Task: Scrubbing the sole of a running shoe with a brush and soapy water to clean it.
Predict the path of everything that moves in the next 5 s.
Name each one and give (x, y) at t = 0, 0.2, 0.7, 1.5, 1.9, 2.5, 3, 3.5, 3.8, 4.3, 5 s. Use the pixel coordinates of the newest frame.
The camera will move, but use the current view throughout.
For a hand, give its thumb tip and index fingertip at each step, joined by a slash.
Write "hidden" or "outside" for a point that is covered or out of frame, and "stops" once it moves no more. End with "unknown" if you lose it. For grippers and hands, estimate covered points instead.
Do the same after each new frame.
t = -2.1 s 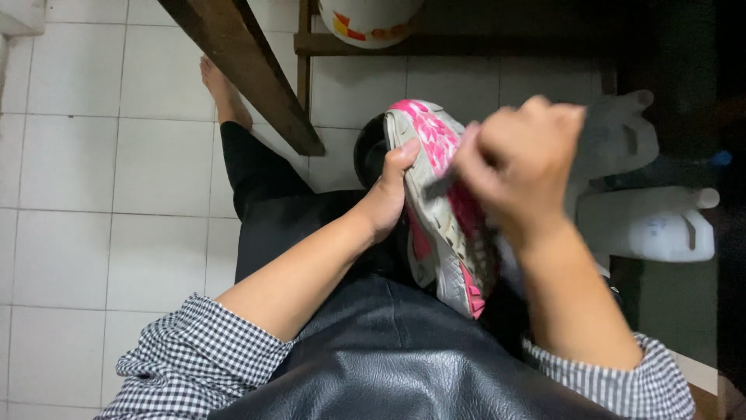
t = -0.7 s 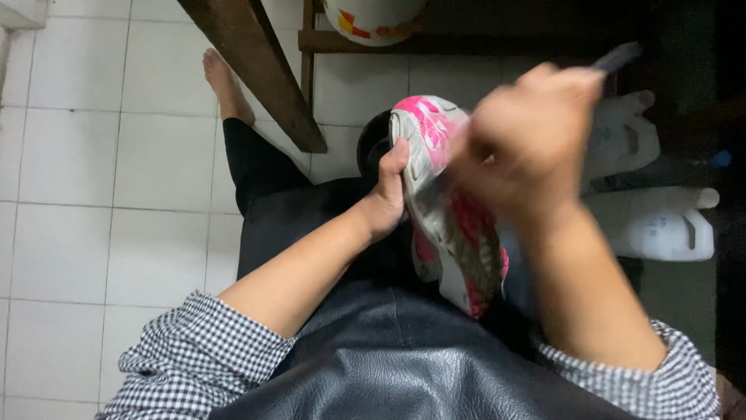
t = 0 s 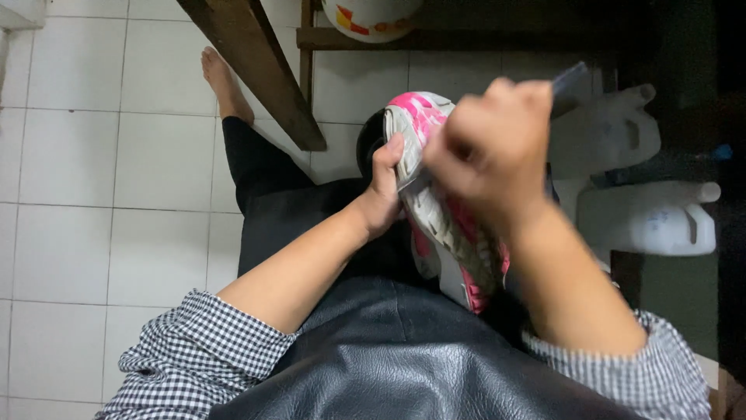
pink and grey running shoe: (441, 204) (441, 204) (437, 202) (435, 204) (420, 176) (430, 185) (445, 206) (416, 174) (416, 177) (442, 208) (442, 206)
dark long-handled scrub brush: (420, 180) (456, 153) (448, 155) (443, 175) (404, 219) (420, 210) (485, 128) (409, 218) (411, 211) (475, 113) (463, 116)
left hand: (393, 132)/(455, 130) (389, 131)/(448, 126) (379, 131)/(433, 127) (377, 123)/(430, 126) (384, 124)/(430, 128) (391, 141)/(438, 145) (405, 148)/(464, 137) (403, 142)/(456, 148) (399, 144)/(445, 156) (381, 140)/(441, 129) (365, 146)/(452, 128)
right hand: (455, 107)/(480, 136) (476, 109)/(498, 133) (471, 116)/(490, 136) (458, 138)/(483, 166) (440, 158)/(468, 186) (446, 141)/(476, 175) (494, 86)/(522, 119) (449, 133)/(465, 162) (455, 125)/(467, 163) (500, 79)/(507, 98) (490, 78)/(493, 96)

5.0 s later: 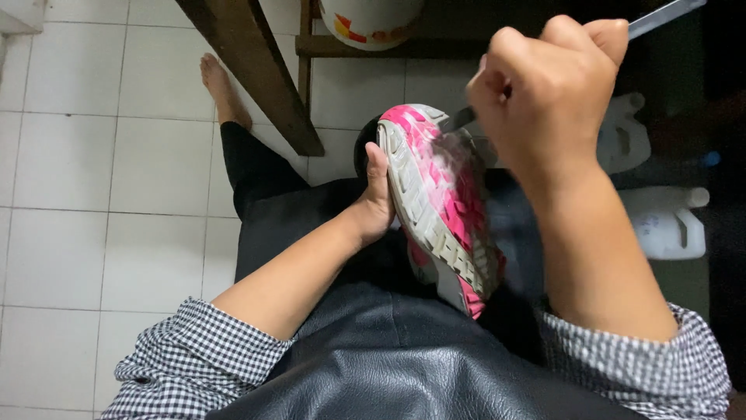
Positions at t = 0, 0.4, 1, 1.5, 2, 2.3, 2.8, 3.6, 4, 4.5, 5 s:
pink and grey running shoe: (441, 208) (440, 219) (432, 215) (427, 221) (430, 212) (433, 212) (407, 163) (433, 215) stops
dark long-handled scrub brush: (462, 119) (416, 184) (450, 152) (427, 207) (467, 157) (482, 133) (398, 232) (426, 200) (478, 134) (469, 175) (493, 150)
left hand: (365, 148)/(451, 131) (377, 143)/(450, 142) (367, 147)/(425, 138) (361, 145)/(418, 135) (360, 142)/(419, 135) (364, 136)/(423, 132) (368, 123)/(432, 123) (371, 119)/(435, 125) (359, 132)/(422, 129) (360, 149)/(421, 138) (359, 155)/(420, 133)
right hand: (489, 83)/(492, 100) (443, 113)/(457, 144) (482, 99)/(492, 138) (463, 136)/(480, 171) (493, 118)/(503, 153) (498, 104)/(501, 122) (427, 152)/(431, 181) (464, 128)/(470, 158) (497, 112)/(509, 132) (506, 114)/(527, 150) (507, 108)/(534, 139)

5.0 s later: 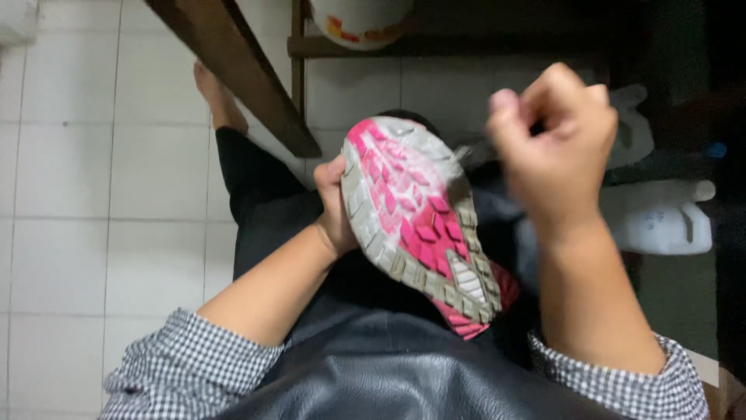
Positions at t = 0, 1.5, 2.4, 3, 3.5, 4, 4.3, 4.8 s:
pink and grey running shoe: (420, 219) outside (555, 145) (438, 191) (430, 200) (425, 201) stops
dark long-handled scrub brush: (480, 152) outside outside (526, 110) (455, 159) (452, 130) (451, 123) (419, 172)
left hand: (343, 162)/(406, 136) outside outside (372, 113)/(436, 107) (377, 115)/(431, 117) (364, 122)/(419, 125) (361, 119)/(420, 121) (371, 108)/(431, 117)
right hand: (493, 107)/(520, 139) outside outside (543, 77)/(568, 112) (470, 110)/(498, 140) (465, 97)/(489, 123) (451, 87)/(480, 115) (447, 108)/(475, 135)

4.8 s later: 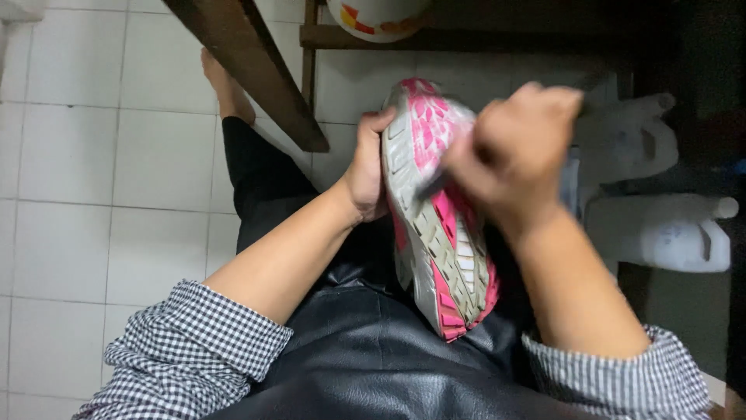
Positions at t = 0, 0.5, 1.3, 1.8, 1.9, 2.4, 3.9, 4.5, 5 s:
pink and grey running shoe: (436, 210) (420, 190) (426, 204) (433, 207) (433, 205) (437, 211) (392, 180) (415, 204) (418, 196)
dark long-handled scrub brush: (434, 184) (402, 216) (447, 177) (461, 169) (482, 151) (471, 169) (435, 246) (466, 153) (410, 238)
left hand: (386, 110)/(449, 124) (379, 109)/(444, 122) (374, 104)/(439, 123) (381, 102)/(448, 118) (383, 100)/(451, 113) (392, 100)/(453, 118) (315, 116)/(375, 95) (346, 104)/(420, 109) (368, 90)/(444, 112)
right hand: (469, 118)/(497, 149) (442, 138)/(465, 172) (462, 113)/(478, 151) (486, 111)/(497, 141) (497, 99)/(519, 130) (489, 126)/(513, 146) (432, 190)/(483, 220) (470, 112)/(509, 147) (428, 159)/(463, 195)

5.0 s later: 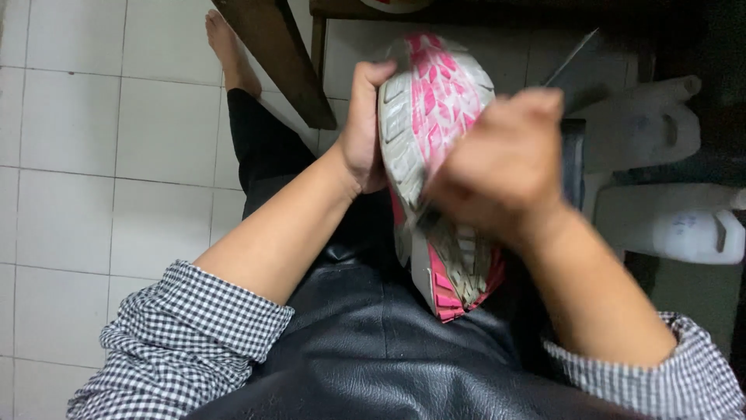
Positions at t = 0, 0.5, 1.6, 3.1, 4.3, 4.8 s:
pink and grey running shoe: (434, 175) (437, 179) (435, 178) (423, 182) outside outside
dark long-handled scrub brush: (427, 217) (456, 174) (478, 146) (438, 186) outside outside
left hand: (386, 59)/(465, 86) (385, 63)/(463, 90) (383, 64)/(461, 87) (363, 74)/(432, 79) unknown
right hand: (449, 134)/(484, 173) (501, 93)/(535, 134) (493, 109)/(519, 132) (454, 120)/(459, 148) outside outside

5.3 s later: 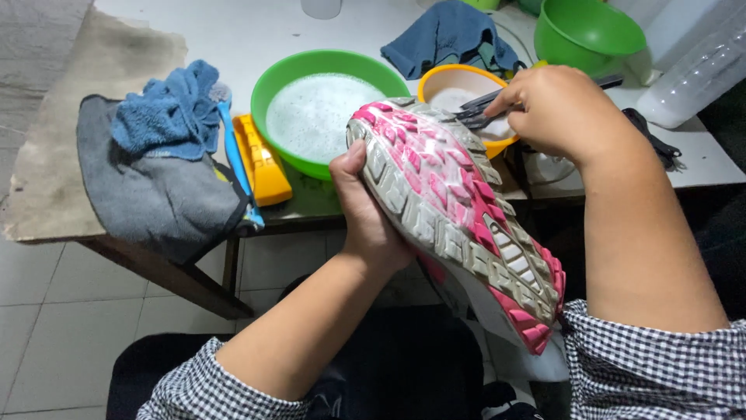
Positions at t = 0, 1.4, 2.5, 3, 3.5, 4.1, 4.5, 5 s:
pink and grey running shoe: (457, 216) (431, 221) (365, 388) stops
dark long-handled scrub brush: (485, 112) (574, 15) (378, 356) outside (369, 416) (370, 386) outside (363, 387)
left hand: (355, 147)/(406, 118) (317, 129)/(373, 110) (289, 327)/(343, 310) stops
right hand: (522, 117)/(489, 117) (602, 22)/(578, 24) (357, 333)/(396, 338) (350, 367)/(382, 385) (368, 332)/(396, 351) (366, 323)/(400, 339) (348, 371)/(380, 389) (361, 337)/(376, 354)

